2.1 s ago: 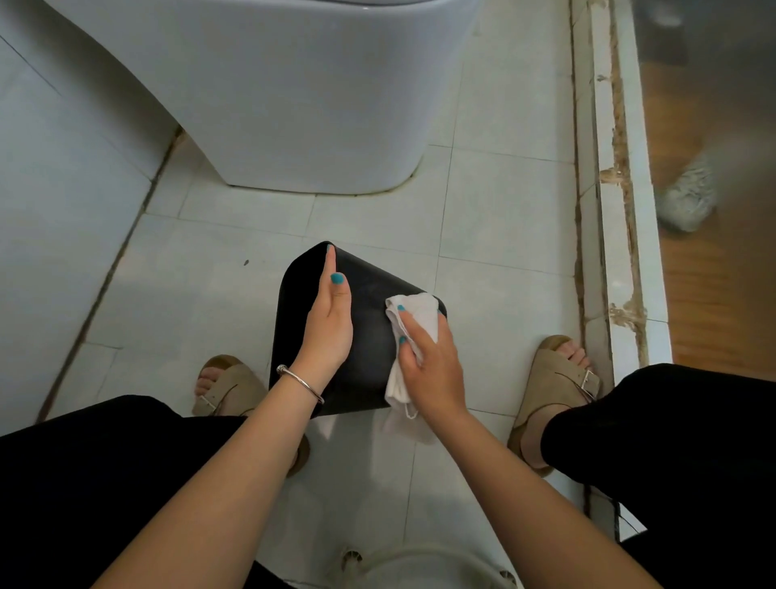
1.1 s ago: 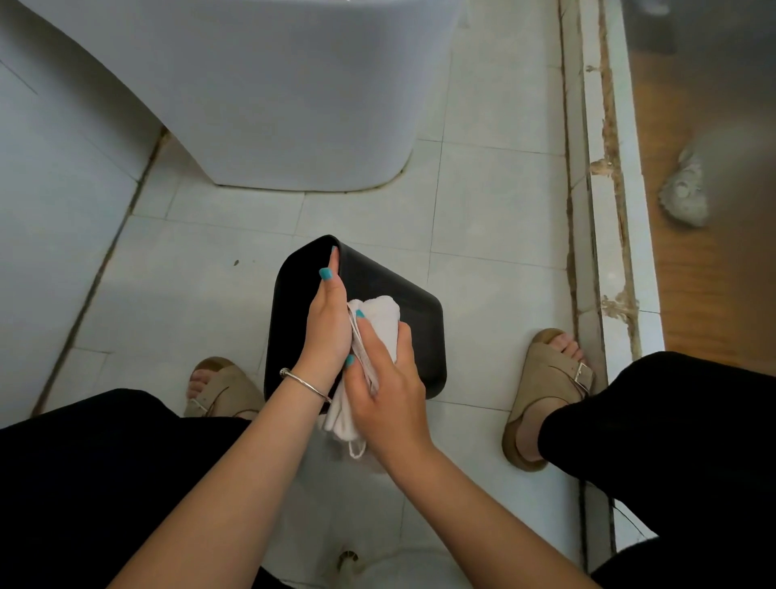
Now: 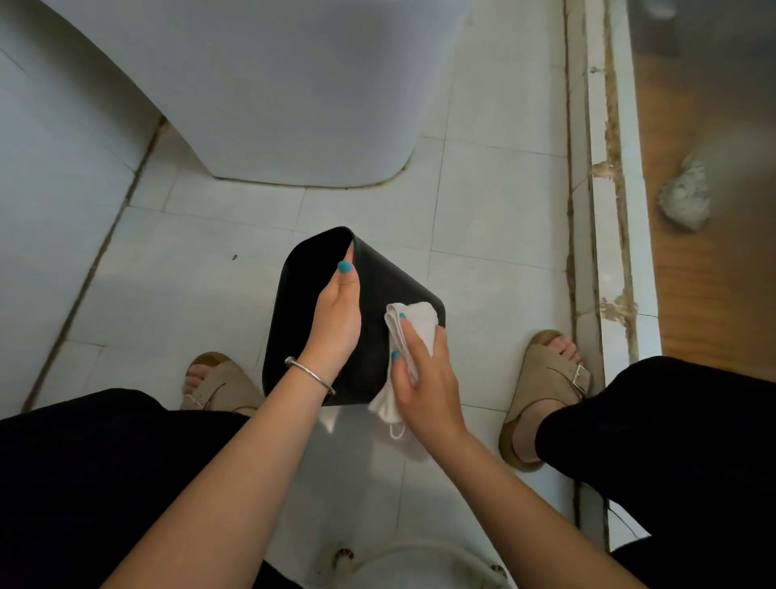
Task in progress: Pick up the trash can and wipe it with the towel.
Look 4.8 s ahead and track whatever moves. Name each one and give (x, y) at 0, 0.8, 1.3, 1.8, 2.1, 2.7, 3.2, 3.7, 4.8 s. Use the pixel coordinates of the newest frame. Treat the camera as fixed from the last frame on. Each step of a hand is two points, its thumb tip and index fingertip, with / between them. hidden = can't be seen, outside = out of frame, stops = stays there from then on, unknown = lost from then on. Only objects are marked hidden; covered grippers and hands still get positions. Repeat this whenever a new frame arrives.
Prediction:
black plastic trash can: (353, 319) (349, 322) (342, 324) (338, 326) (349, 326) (358, 338) stops
white towel: (409, 364) (391, 314) (407, 321) (421, 327) (357, 306) (363, 314) (409, 326) (455, 347) (406, 334)
left hand: (345, 258)/(349, 241) (336, 256)/(346, 239) (307, 259)/(316, 240) (308, 264)/(312, 244) (320, 266)/(346, 261) (328, 278)/(355, 284) (345, 282)/(334, 254) (363, 281)/(352, 252) (348, 274)/(346, 253)
right hand: (399, 354)/(404, 315) (369, 275)/(373, 241) (392, 285)/(391, 261) (412, 287)/(408, 269) (338, 272)/(329, 239) (343, 280)/(336, 246) (403, 290)/(395, 262) (454, 303)/(454, 286) (402, 306)/(389, 272)

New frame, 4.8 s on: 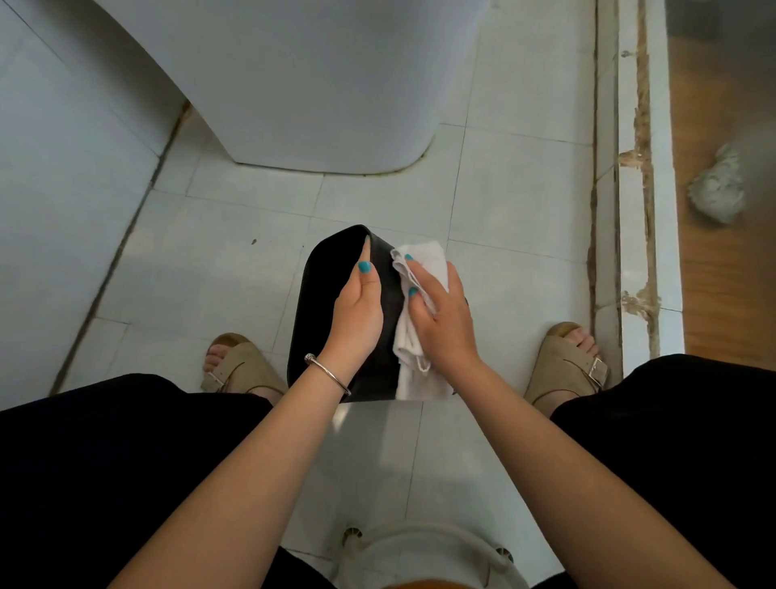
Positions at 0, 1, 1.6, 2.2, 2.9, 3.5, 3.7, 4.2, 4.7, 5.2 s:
black plastic trash can: (373, 318) (374, 319) (376, 320) (371, 325) (376, 321) (367, 320) (367, 318) (367, 317) (367, 315) (359, 293)
white towel: (422, 319) (410, 347) (388, 343) (441, 359) (404, 348) (399, 300) (418, 303) (463, 324) (477, 318) (477, 368)
left hand: (366, 258)/(364, 237) (364, 255)/(368, 235) (353, 247)/(365, 230) (351, 259)/(347, 236) (371, 257)/(365, 234) (361, 266)/(354, 240) (357, 267)/(347, 239) (361, 264)/(353, 236) (355, 252)/(353, 227) (381, 226)/(390, 212)
right hand: (418, 291)/(407, 258) (409, 315)/(408, 281) (386, 318)/(377, 281) (441, 331)/(438, 305) (399, 316)/(398, 276) (386, 263)/(378, 232) (409, 266)/(399, 239) (460, 286)/(452, 270) (495, 278)/(497, 254) (505, 327)/(505, 313)

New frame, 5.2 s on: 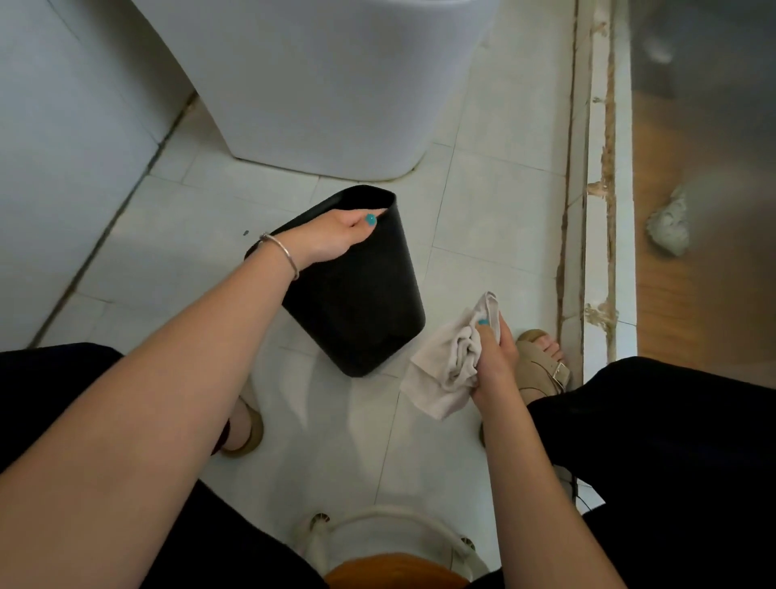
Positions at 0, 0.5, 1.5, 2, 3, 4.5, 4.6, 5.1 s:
black plastic trash can: (348, 279) (358, 287) (352, 291) (355, 304) (326, 319) (347, 290) (347, 290) (365, 289)
white towel: (452, 359) (445, 380) (399, 382) (425, 359) (427, 376) (463, 361) (459, 360) (459, 355)
left hand: (374, 217)/(383, 208) (395, 220)/(378, 244) (383, 227)/(369, 254) (437, 257)/(377, 268) (378, 286)/(376, 229) (353, 242)/(332, 216) (348, 239)/(324, 216) (355, 245)/(338, 222)
right hand: (479, 322)/(480, 311) (467, 338)/(471, 323) (409, 339)/(412, 316) (435, 327)/(448, 303) (419, 351)/(420, 322) (476, 325)/(496, 309) stops

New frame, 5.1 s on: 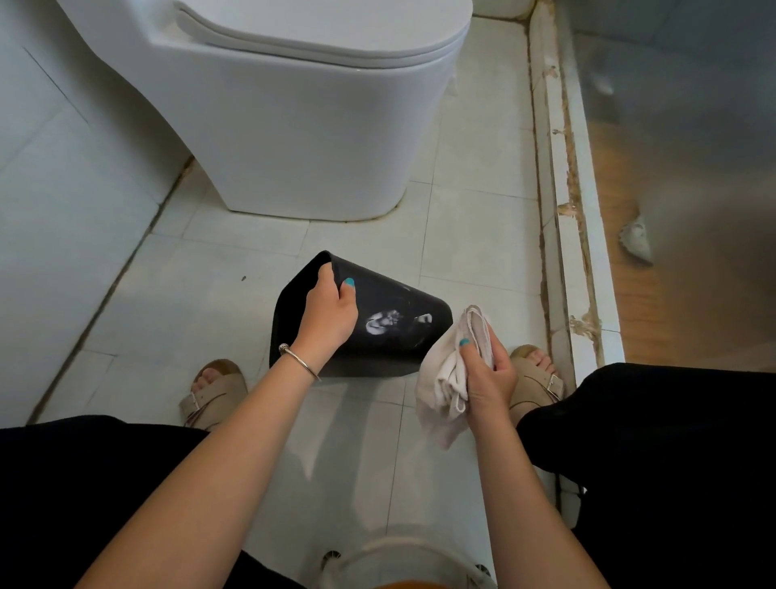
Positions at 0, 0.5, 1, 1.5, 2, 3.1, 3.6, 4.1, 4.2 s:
black plastic trash can: (356, 319) (341, 324) (348, 321) (339, 320) (331, 321) (333, 324) (338, 327) stops
white towel: (451, 374) (456, 353) (464, 368) (441, 361) (420, 344) (364, 336) (370, 340) (359, 338) (361, 335)
left hand: (344, 280)/(327, 260) (337, 282)/(318, 258) (342, 276)/(339, 267) (328, 272)/(332, 293) (322, 277)/(334, 277) (298, 262)/(315, 272) (303, 271)/(304, 271) (315, 270)/(335, 275) (320, 269)/(347, 278)
right hand: (463, 343)/(480, 323) (464, 324)/(494, 299) (472, 341)/(507, 317) (441, 343)/(460, 306) (422, 322)/(435, 288) (374, 308)/(372, 287) (378, 312)/(395, 272) (347, 316)/(373, 272) (354, 315)/(373, 271)

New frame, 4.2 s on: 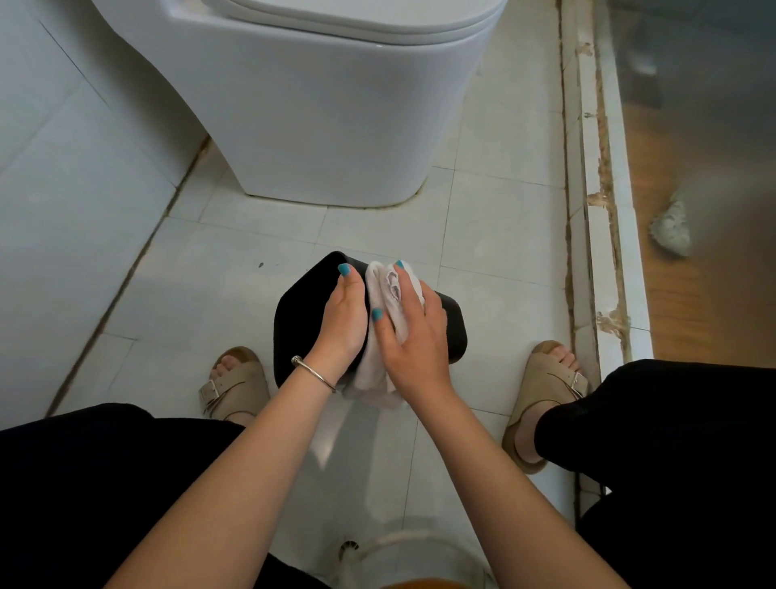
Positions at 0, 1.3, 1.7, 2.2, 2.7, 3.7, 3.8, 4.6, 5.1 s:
white towel: (387, 332) (388, 308) (431, 319) (422, 313) (409, 298) (443, 334) (424, 332) (416, 321) (447, 333)
left hand: (346, 261)/(371, 270) (358, 266)/(395, 282) (370, 279)/(368, 313) (375, 280)/(382, 316) (379, 267)/(415, 282) (340, 269)/(341, 301) (333, 268)/(351, 298) (333, 263)/(363, 290) (342, 265)/(361, 304)
right hand: (380, 310)/(400, 265) (376, 273)/(391, 228) (433, 287)/(442, 251) (418, 272)/(429, 233) (401, 265)/(430, 227) (445, 312)/(459, 277) (425, 309)/(441, 268) (410, 318)/(410, 276) (447, 313)/(455, 276)

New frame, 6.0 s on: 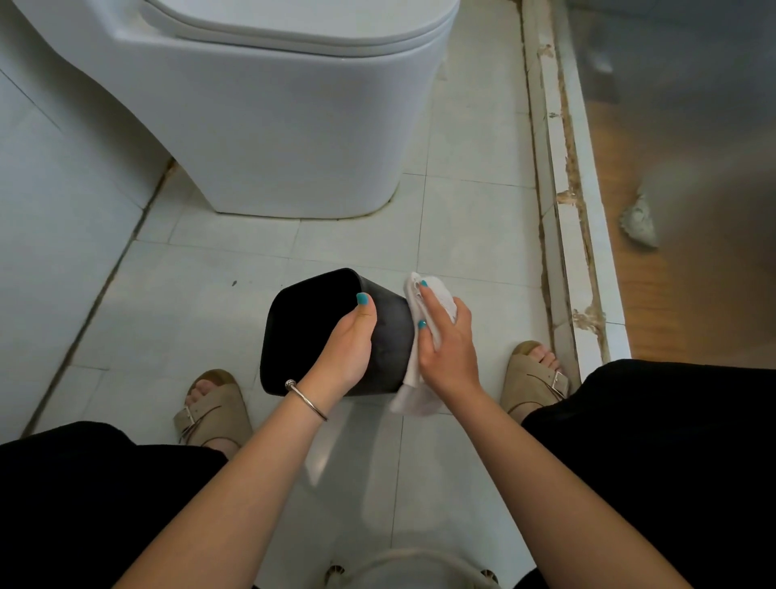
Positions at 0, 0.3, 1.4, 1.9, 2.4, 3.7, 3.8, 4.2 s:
white towel: (427, 344) (456, 361) (380, 324) (385, 325) (395, 336) (372, 326) (359, 329) (371, 328)
left hand: (365, 293)/(386, 309) (368, 300)/(385, 327) (334, 272)/(381, 310) (333, 276)/(366, 325) (354, 277)/(396, 303) (295, 285)/(337, 302) (287, 283)/(346, 296) (302, 271)/(356, 292)
right hand: (425, 324)/(423, 285) (460, 335)/(462, 303) (396, 296)/(405, 253) (396, 300)/(410, 263) (417, 289)/(399, 284) (334, 323)/(340, 290) (316, 334)/(321, 296) (329, 334)/(346, 285)

